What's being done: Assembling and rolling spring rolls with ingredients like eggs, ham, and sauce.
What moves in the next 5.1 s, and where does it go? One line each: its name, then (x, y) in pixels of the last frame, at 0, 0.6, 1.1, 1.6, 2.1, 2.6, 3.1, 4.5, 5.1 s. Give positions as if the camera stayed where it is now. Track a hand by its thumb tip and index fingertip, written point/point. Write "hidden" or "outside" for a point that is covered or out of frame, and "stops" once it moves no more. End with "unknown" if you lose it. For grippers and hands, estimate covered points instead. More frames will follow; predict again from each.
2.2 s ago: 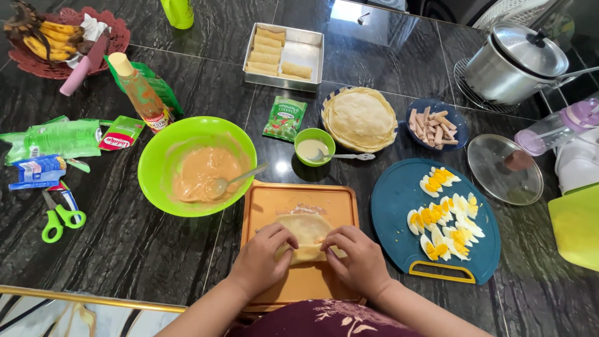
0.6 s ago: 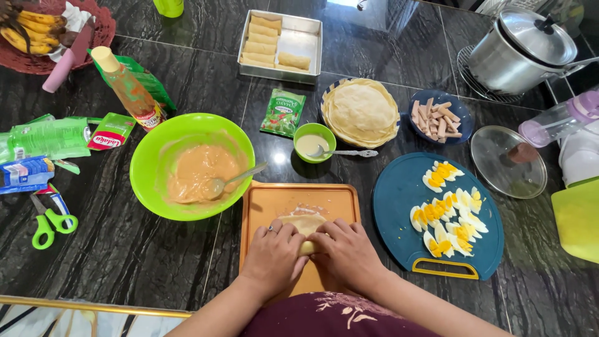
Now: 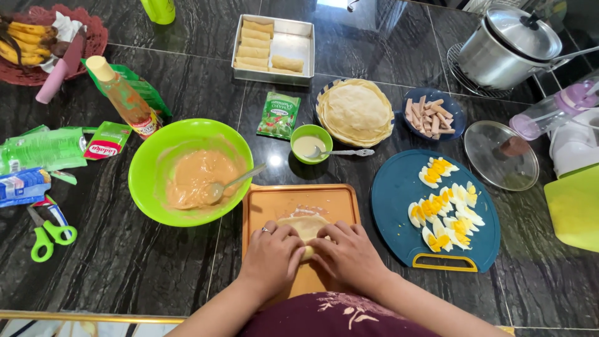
left hand: (302, 251)/(298, 249) (298, 256)/(295, 248) (307, 259)/(313, 236) (294, 258)/(302, 241) (296, 254)/(301, 243) (278, 248)/(266, 241) (280, 249)/(264, 244) (288, 269)/(287, 244) (287, 262)/(289, 240)
right hand: (314, 260)/(313, 245) (336, 244)/(347, 248) (333, 245)/(343, 241) (325, 247)/(339, 235) (329, 246)/(333, 240) (324, 252)/(323, 242) (321, 252)/(316, 243) (319, 264)/(320, 252) (314, 258)/(317, 245)

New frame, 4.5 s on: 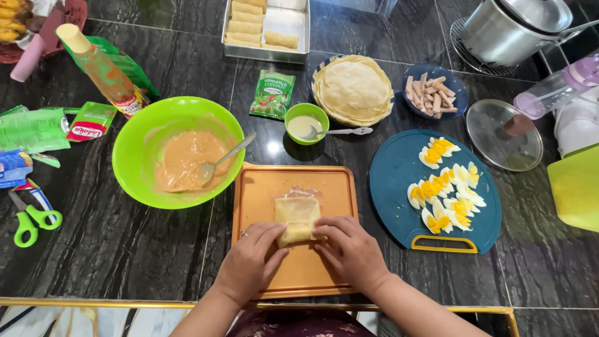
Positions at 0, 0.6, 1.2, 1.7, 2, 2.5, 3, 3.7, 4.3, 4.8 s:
pale filled spring roll wrapper: (297, 221) (295, 217) (297, 216) (296, 209) (295, 203) (294, 207) (293, 217) (304, 221) (310, 225) (303, 221)
metal spoon with ornate handle: (338, 132) (338, 132) (338, 132) (338, 132) (338, 132) (338, 132) (338, 132) (338, 132) (344, 127) (352, 120)
left hand: (285, 251)/(283, 227) (283, 244)/(285, 222) (284, 229)/(281, 223) (283, 210)/(277, 206) (286, 210)/(275, 202) (279, 222)/(274, 207) (277, 225)/(272, 208) (292, 229)/(294, 223) (293, 235)/(297, 227) (280, 234)/(289, 223)
right hand: (316, 247)/(317, 234) (311, 240)/(314, 227) (315, 225)/(315, 218) (314, 208)/(308, 204) (314, 201)/(316, 197) (313, 221)/(312, 206) (314, 231)/(318, 221) (335, 194)/(336, 185) (356, 125)/(353, 132) (380, 113)/(364, 117)

